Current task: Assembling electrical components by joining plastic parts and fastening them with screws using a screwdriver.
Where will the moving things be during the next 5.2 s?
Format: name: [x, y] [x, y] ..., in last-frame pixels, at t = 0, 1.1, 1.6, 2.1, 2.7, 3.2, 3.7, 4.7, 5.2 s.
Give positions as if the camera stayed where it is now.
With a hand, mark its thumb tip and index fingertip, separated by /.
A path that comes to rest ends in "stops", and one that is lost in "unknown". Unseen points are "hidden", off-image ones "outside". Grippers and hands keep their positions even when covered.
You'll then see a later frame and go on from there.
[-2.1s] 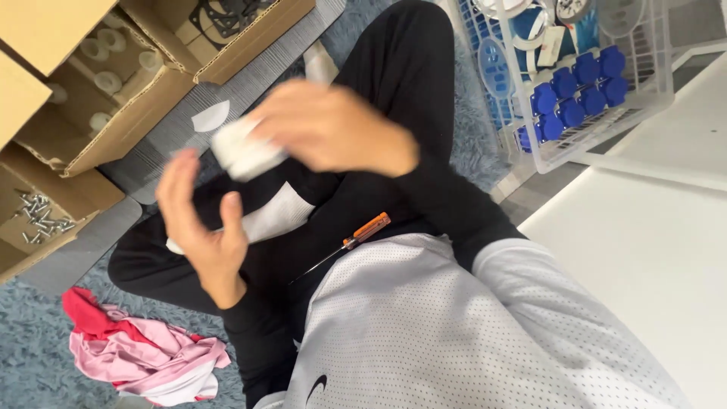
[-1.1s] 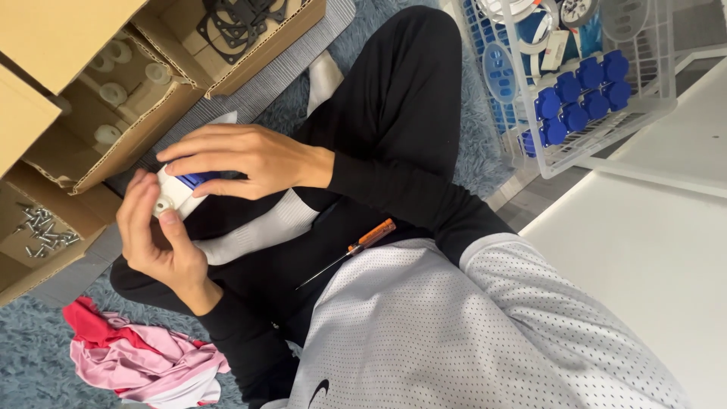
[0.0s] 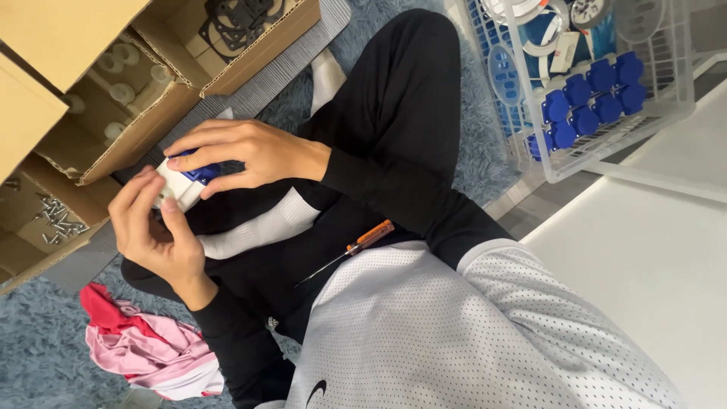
white socket box with blue lid: [189, 180] [184, 181] [181, 180] [180, 180] [179, 174] [170, 175] stops
small white plastic cap: [165, 198] [158, 199] [156, 198] [146, 209] [193, 246] [232, 237] [234, 230] [134, 271] [107, 262]
left hand: [171, 196]/[163, 179] [175, 174]/[147, 186] [169, 187]/[152, 187] [159, 211]/[146, 213] [196, 244]/[205, 236] [237, 234]/[237, 222] [237, 234]/[231, 222] [111, 276]/[137, 259] [89, 265]/[99, 234]
right hand: [207, 196]/[176, 171] [206, 199]/[175, 173] [206, 198]/[174, 172] [205, 198]/[173, 171] [197, 190]/[169, 162] [237, 181]/[222, 158] [267, 161]/[270, 156] [284, 172]/[280, 157] [283, 170]/[278, 156]

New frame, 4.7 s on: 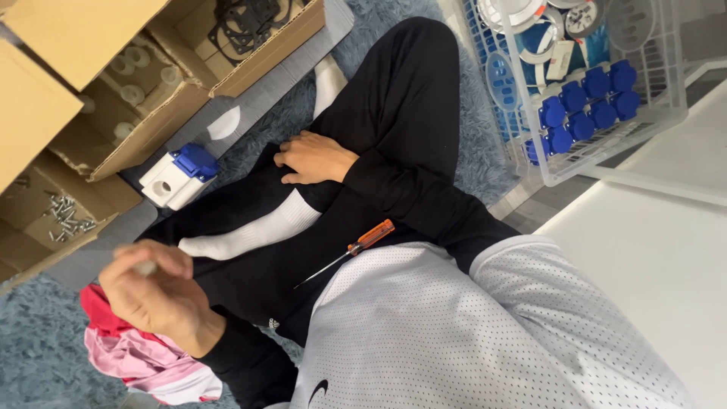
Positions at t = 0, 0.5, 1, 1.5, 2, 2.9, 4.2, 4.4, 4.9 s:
small white plastic cap: [145, 268] [122, 258] [58, 162] hidden hidden hidden hidden hidden hidden
orange-handled screwdriver: [352, 250] [352, 250] [352, 250] [352, 250] [348, 252] [309, 108] [308, 107] [301, 104] [299, 104]
left hand: [124, 272]/[148, 257] [105, 260]/[115, 230] [96, 155]/[56, 166] [200, 180]/[164, 174] [208, 181]/[176, 170] [208, 186]/[174, 172] [207, 191]/[171, 171] [206, 192]/[170, 171] [208, 186]/[172, 170]
right hand: [288, 179]/[284, 165] [287, 177]/[283, 164] [287, 185]/[281, 170] [353, 243]/[346, 226] [365, 249]/[358, 237] [342, 80]/[339, 71] [329, 91]/[321, 72] [330, 103]/[318, 71] [325, 97]/[318, 73]

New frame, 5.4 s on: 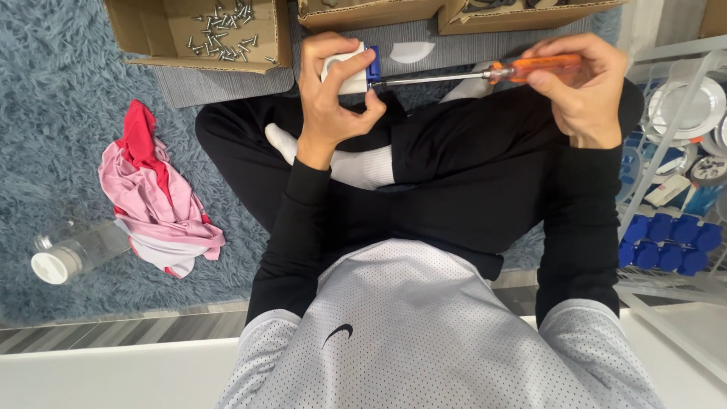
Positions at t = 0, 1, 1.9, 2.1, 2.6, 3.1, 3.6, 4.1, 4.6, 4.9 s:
orange-handled screwdriver: [486, 74] [490, 74] [495, 77] [499, 72] [493, 74] [488, 76] [494, 81] [516, 77] [506, 86] [499, 85]
left hand: [372, 87]/[372, 54] [373, 87]/[372, 53] [374, 87]/[375, 52] [373, 87]/[372, 51] [373, 86]/[371, 50] [372, 86]/[370, 50] [371, 74]/[377, 64] [231, 31]/[201, 43] [376, 94]/[343, 36] [360, 91]/[352, 46]
right hand: [529, 80]/[545, 53] [530, 72]/[539, 51] [548, 52]/[540, 58] [541, 77]/[555, 60] [535, 69]/[542, 56] [521, 91]/[540, 87] [528, 96]/[548, 94] [553, 99]/[570, 86] [566, 85]/[568, 71] [562, 90]/[568, 76]

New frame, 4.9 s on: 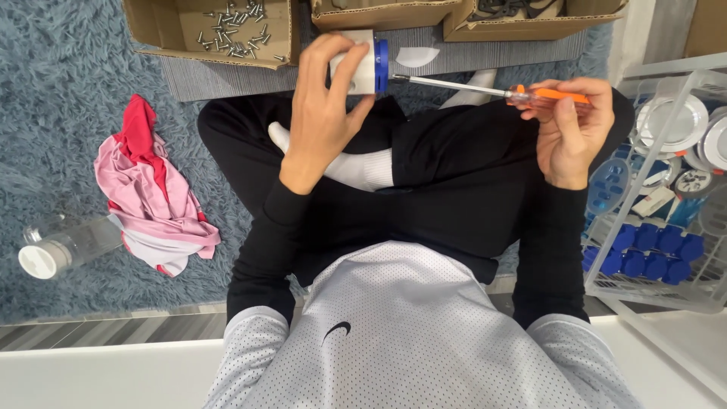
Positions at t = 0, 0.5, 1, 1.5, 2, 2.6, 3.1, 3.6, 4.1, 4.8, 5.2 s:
orange-handled screwdriver: [503, 93] [492, 94] [489, 95] [486, 94] [485, 94] [486, 91] [488, 97] [489, 98] [488, 101] stops
left hand: [368, 92]/[365, 46] [373, 89]/[363, 72] stops
right hand: [563, 100]/[568, 88] [549, 96]/[557, 84] [548, 91]/[540, 85] [517, 117]/[536, 97] [527, 100]/[538, 83] [521, 105]/[535, 86] [528, 102]/[539, 82] [533, 88]/[531, 80] [542, 83]/[525, 84] [526, 104]/[533, 93] [532, 94]/[519, 94]

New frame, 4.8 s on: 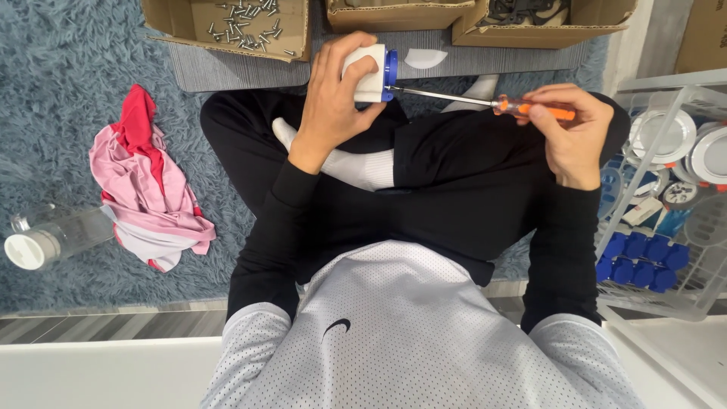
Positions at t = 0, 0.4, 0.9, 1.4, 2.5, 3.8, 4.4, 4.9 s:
orange-handled screwdriver: [493, 105] [489, 107] [500, 106] [491, 121] [509, 100] [506, 100] stops
small metal screw: [389, 87] [388, 87] [392, 81] [394, 107] hidden hidden hidden hidden
left hand: [382, 94]/[374, 69] [382, 92]/[374, 66] [400, 100]/[376, 66] [390, 108]/[391, 99] [395, 87]/[380, 37] [395, 93]/[403, 75] stops
right hand: [531, 110]/[538, 100] [537, 101]/[524, 100] [526, 134]/[543, 135] [522, 145]/[542, 149] [566, 108]/[571, 97] [565, 101]/[575, 91] [570, 86]/[561, 88] [571, 76]/[548, 107]

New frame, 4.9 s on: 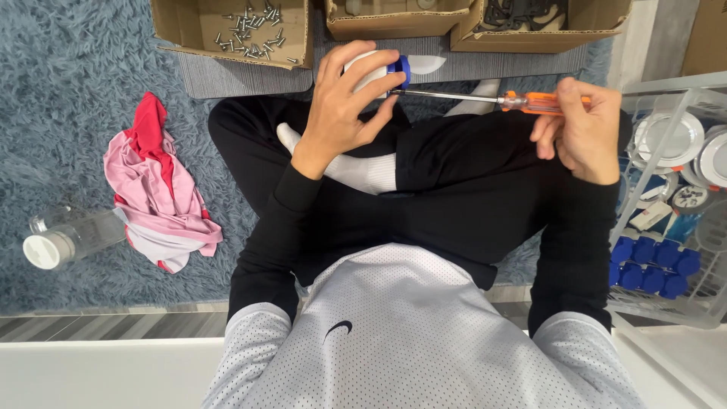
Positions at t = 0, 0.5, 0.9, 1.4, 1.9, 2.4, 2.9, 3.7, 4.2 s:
white socket box with blue lid: [381, 74] [382, 75] [383, 75] [382, 75] [381, 75] [379, 74] [373, 67] [369, 73] [357, 67]
left hand: [395, 95]/[404, 78] [396, 97]/[405, 79] [393, 97]/[405, 79] [389, 100]/[403, 79] [388, 97]/[402, 78] [386, 96]/[400, 77] [380, 91]/[393, 73] [384, 89]/[386, 74] [381, 93]/[384, 83]
right hand: [569, 77]/[547, 108] [540, 104]/[549, 87] [548, 86]/[534, 79] [531, 113]/[546, 84] [529, 108]/[549, 88] [532, 102]/[547, 84] [537, 86]/[541, 72] [542, 87]/[537, 85] [558, 100]/[549, 94]

